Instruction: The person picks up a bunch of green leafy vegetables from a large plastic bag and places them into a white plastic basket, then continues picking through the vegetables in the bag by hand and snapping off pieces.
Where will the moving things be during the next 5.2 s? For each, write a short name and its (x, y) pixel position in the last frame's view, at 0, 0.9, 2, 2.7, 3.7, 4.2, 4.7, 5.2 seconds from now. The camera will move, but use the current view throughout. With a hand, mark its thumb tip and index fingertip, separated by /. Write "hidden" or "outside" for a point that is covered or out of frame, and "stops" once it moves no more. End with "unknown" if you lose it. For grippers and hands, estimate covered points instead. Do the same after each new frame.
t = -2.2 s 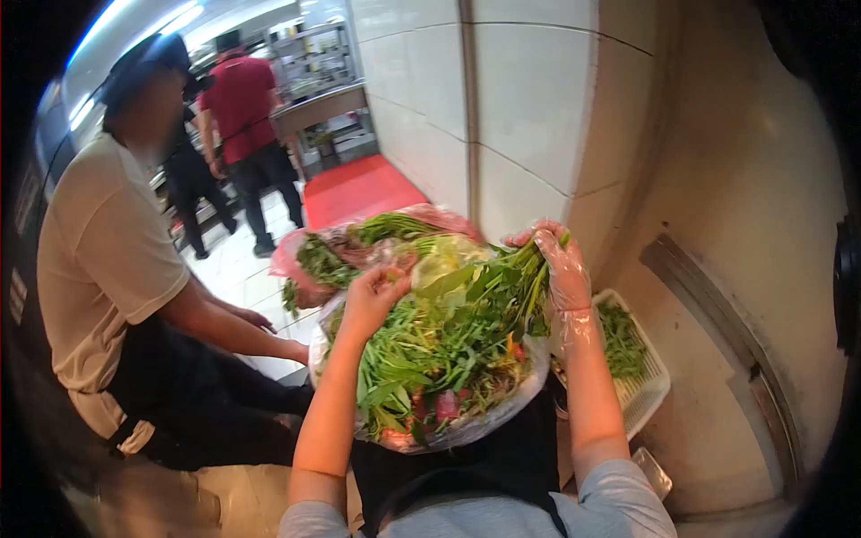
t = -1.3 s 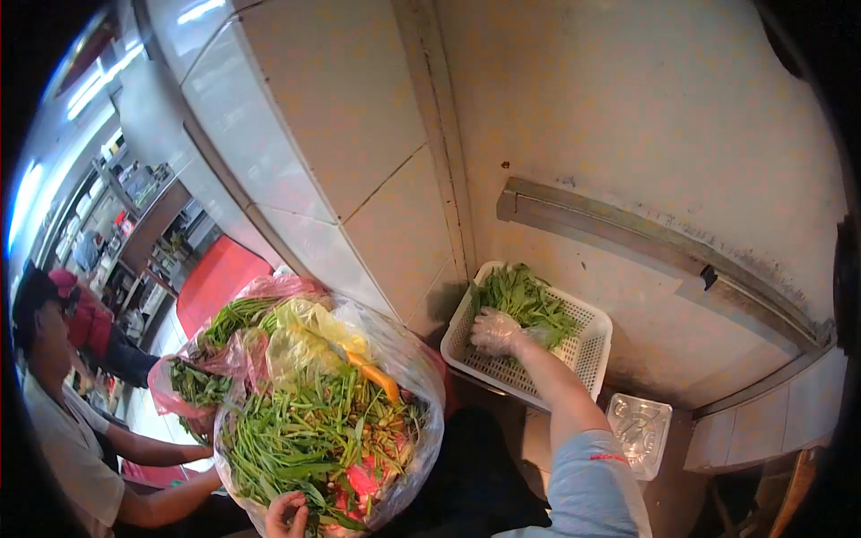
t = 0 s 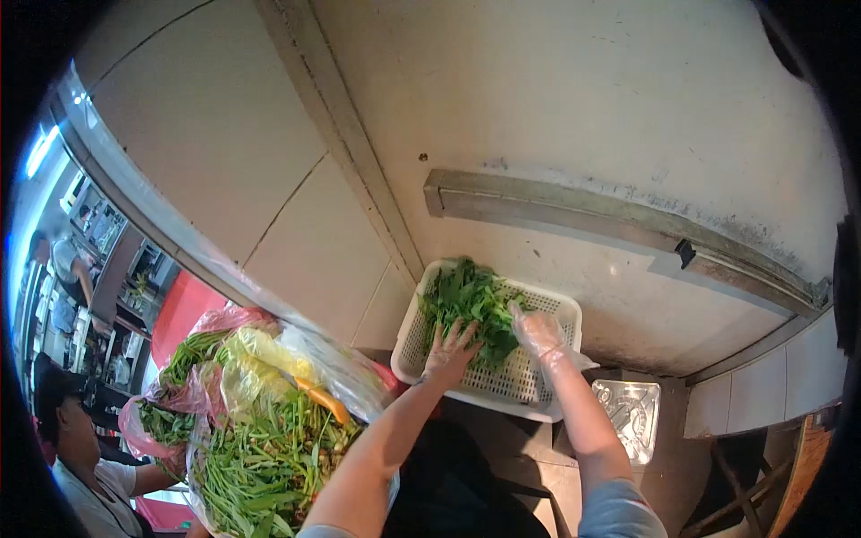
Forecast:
bunch of leafy green stalks: hidden hidden (453, 269) (427, 366) outside outside outside outside
left hand: (461, 360)/(479, 342) (455, 348)/(455, 312) (477, 290)/(484, 291) (446, 415)/(451, 411) outside outside outside outside
right hand: (514, 314)/(523, 321) (540, 289)/(539, 284) (501, 337)/(502, 322) (498, 354)/(494, 337) (338, 529)/(325, 522) outside/(318, 526) (331, 519)/(326, 518) outside

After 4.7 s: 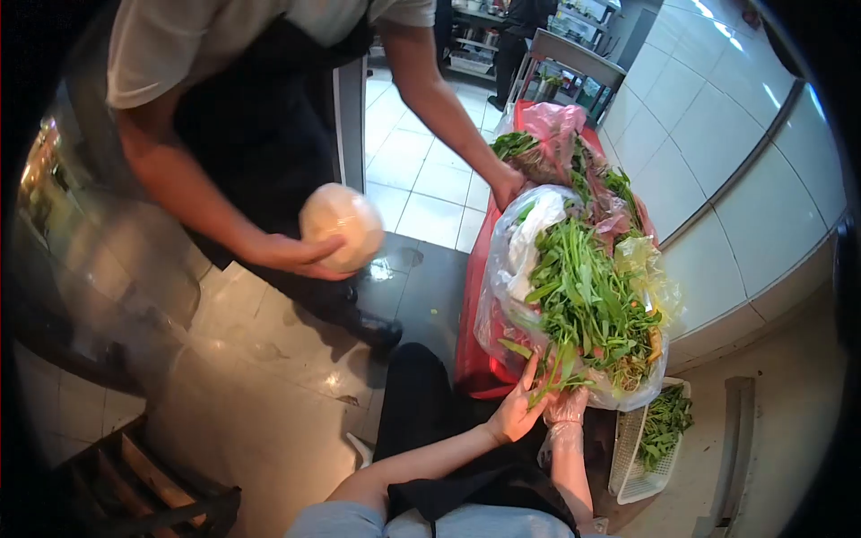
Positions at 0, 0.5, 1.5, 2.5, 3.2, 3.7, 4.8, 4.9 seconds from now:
bunch of leafy green stalks: (558, 370) (545, 359) (645, 286) (666, 300) (646, 345) (651, 357) (694, 337) (712, 320)
leafy green stalk: hidden hidden hidden hidden hidden (554, 265) (664, 209) (667, 218)
left hand: (546, 398)/(555, 394) (527, 398)/(521, 370) (617, 278)/(605, 280) (657, 282)/(657, 275) (646, 344)/(643, 337) (554, 250)/(537, 242) (641, 121)/(637, 123) (640, 128)/(635, 130)
right hand: (588, 369)/(566, 358) (580, 413)/(572, 418) (674, 290)/(672, 279) (675, 312)/(678, 305) (656, 331)/(651, 328) (657, 354)/(655, 350) (694, 323)/(694, 317) (709, 302)/(715, 292)

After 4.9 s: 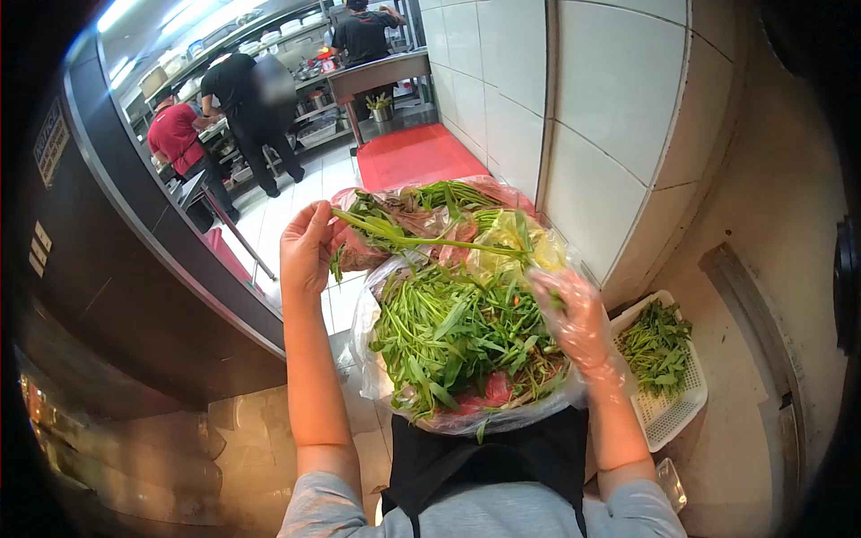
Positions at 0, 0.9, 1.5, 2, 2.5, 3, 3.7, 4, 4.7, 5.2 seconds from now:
bunch of leafy green stalks: (552, 309) (546, 306) (511, 309) (543, 318) (546, 397) (554, 367) (510, 335) (525, 336) (547, 395) (557, 377)
leafy green stalk: (428, 242) (465, 263) (471, 273) hidden hidden hidden hidden hidden hidden hidden
leafy green stalk: hidden hidden hidden hidden (481, 307) (461, 282) (486, 294) (505, 293) hidden hidden
left hand: (320, 205)/(325, 204) (381, 247)/(382, 249) (425, 256)/(425, 261) (476, 290)/(471, 292) (491, 282)/(489, 276) (460, 259)/(459, 247) (479, 276)/(473, 274) (485, 284)/(484, 280) (484, 303)/(482, 299) (426, 289)/(424, 282)
right hand: (536, 291)/(536, 274) (548, 264)/(541, 264) (496, 291)/(495, 276) (557, 275)/(547, 272) (543, 347)/(537, 350) (539, 327)/(542, 329) (500, 312)/(500, 294) (518, 295)/(517, 295) (554, 334)/(549, 331) (539, 340)/(544, 335)

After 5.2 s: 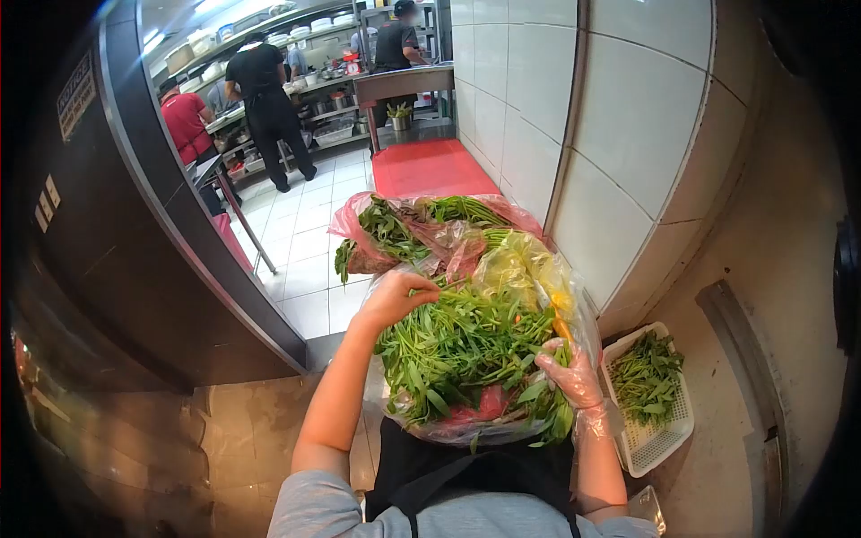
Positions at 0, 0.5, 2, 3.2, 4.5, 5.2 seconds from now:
bunch of leafy green stalks: (554, 393) (538, 336) (532, 414) (518, 370) (542, 387) (535, 391)
leafy green stalk: (460, 304) (493, 315) hidden hidden hidden hidden
leafy green stalk: hidden hidden (418, 343) (511, 325) hidden hidden
left hand: (437, 297)/(435, 290) (460, 313)/(457, 303) (404, 318)/(386, 317) (508, 316)/(502, 300) (501, 344)/(494, 297) (399, 293)/(394, 296)
right hand: (540, 356)/(545, 352) (516, 322)/(512, 300) (525, 366)/(524, 360) (517, 329)/(519, 325) (578, 332)/(572, 329) (533, 342)/(533, 330)

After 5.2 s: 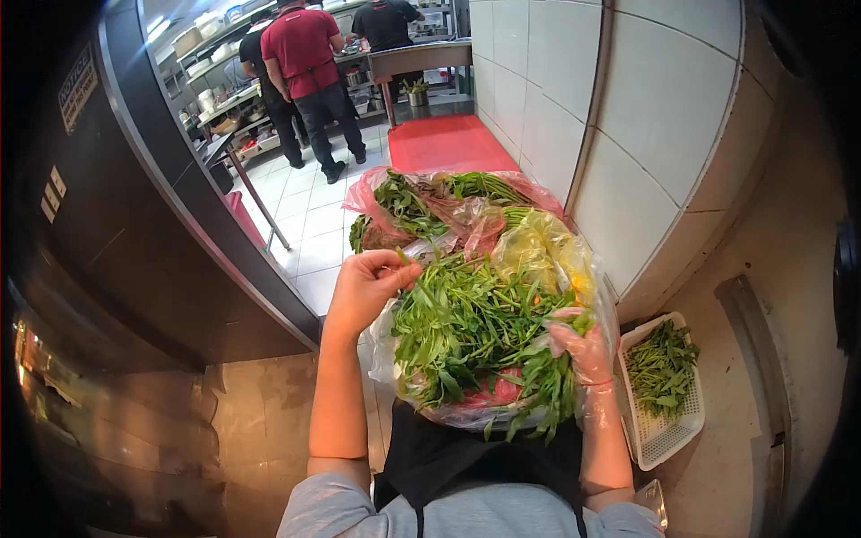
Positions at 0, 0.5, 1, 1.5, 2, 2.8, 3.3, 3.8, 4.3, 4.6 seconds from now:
bunch of leafy green stalks: (554, 379) (522, 343) (575, 364) (585, 387) (570, 379) (546, 341) (539, 396) (542, 397) (536, 387) (566, 357)
leafy green stalk: (437, 293) (502, 296) hidden hidden hidden hidden hidden hidden hidden hidden
leafy green stalk: hidden hidden hidden (445, 288) (423, 270) (518, 281) (542, 350) hidden hidden hidden
leafy green stalk: hidden hidden hidden hidden hidden hidden hidden (441, 293) (406, 281) (445, 272)
left hand: (417, 273)/(411, 275) (491, 280)/(490, 277) (560, 327)/(559, 312) (429, 277)/(428, 274) (385, 244)/(380, 235) (492, 273)/(487, 265) (538, 350)/(531, 331) (432, 283)/(425, 276) (369, 262)/(364, 255) (398, 261)/(394, 253)
right hand: (554, 328)/(555, 315) (514, 303)/(515, 291) (613, 303)/(607, 300) (591, 336)/(598, 322) (560, 329)/(564, 321) (535, 292)/(533, 292) (554, 343)/(548, 336) (542, 352)/(542, 346) (525, 340)/(527, 335) (555, 299)/(556, 289)

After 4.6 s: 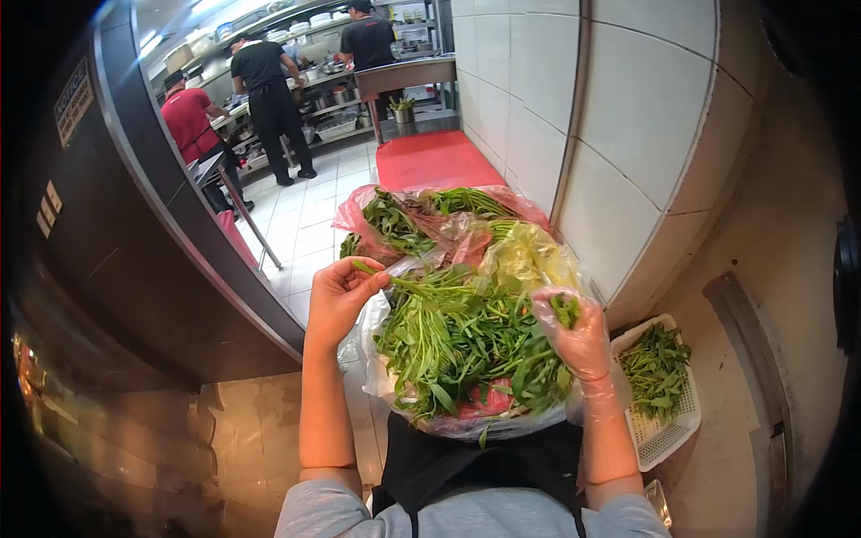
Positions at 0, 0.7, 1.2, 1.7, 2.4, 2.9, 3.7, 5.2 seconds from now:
bunch of leafy green stalks: (552, 363) (523, 334) (580, 320) (521, 353) (557, 381) (637, 427) (668, 399) (668, 399)
leafy green stalk: (430, 286) (483, 289) (499, 301) (497, 313) (582, 320) hidden hidden hidden
left hand: (385, 277)/(382, 269) (448, 292)/(446, 284) (457, 301)/(454, 293) (481, 311)/(480, 303) (577, 315)/(576, 305) (521, 351)/(521, 319) (512, 387)/(513, 374) (407, 294)/(404, 279)
right hand: (537, 308)/(538, 298) (519, 285)/(522, 282) (597, 262)/(597, 260) (507, 327)/(507, 305) (595, 319)/(587, 313) (656, 394)/(655, 396) (644, 443)/(647, 421) (579, 369)/(576, 356)

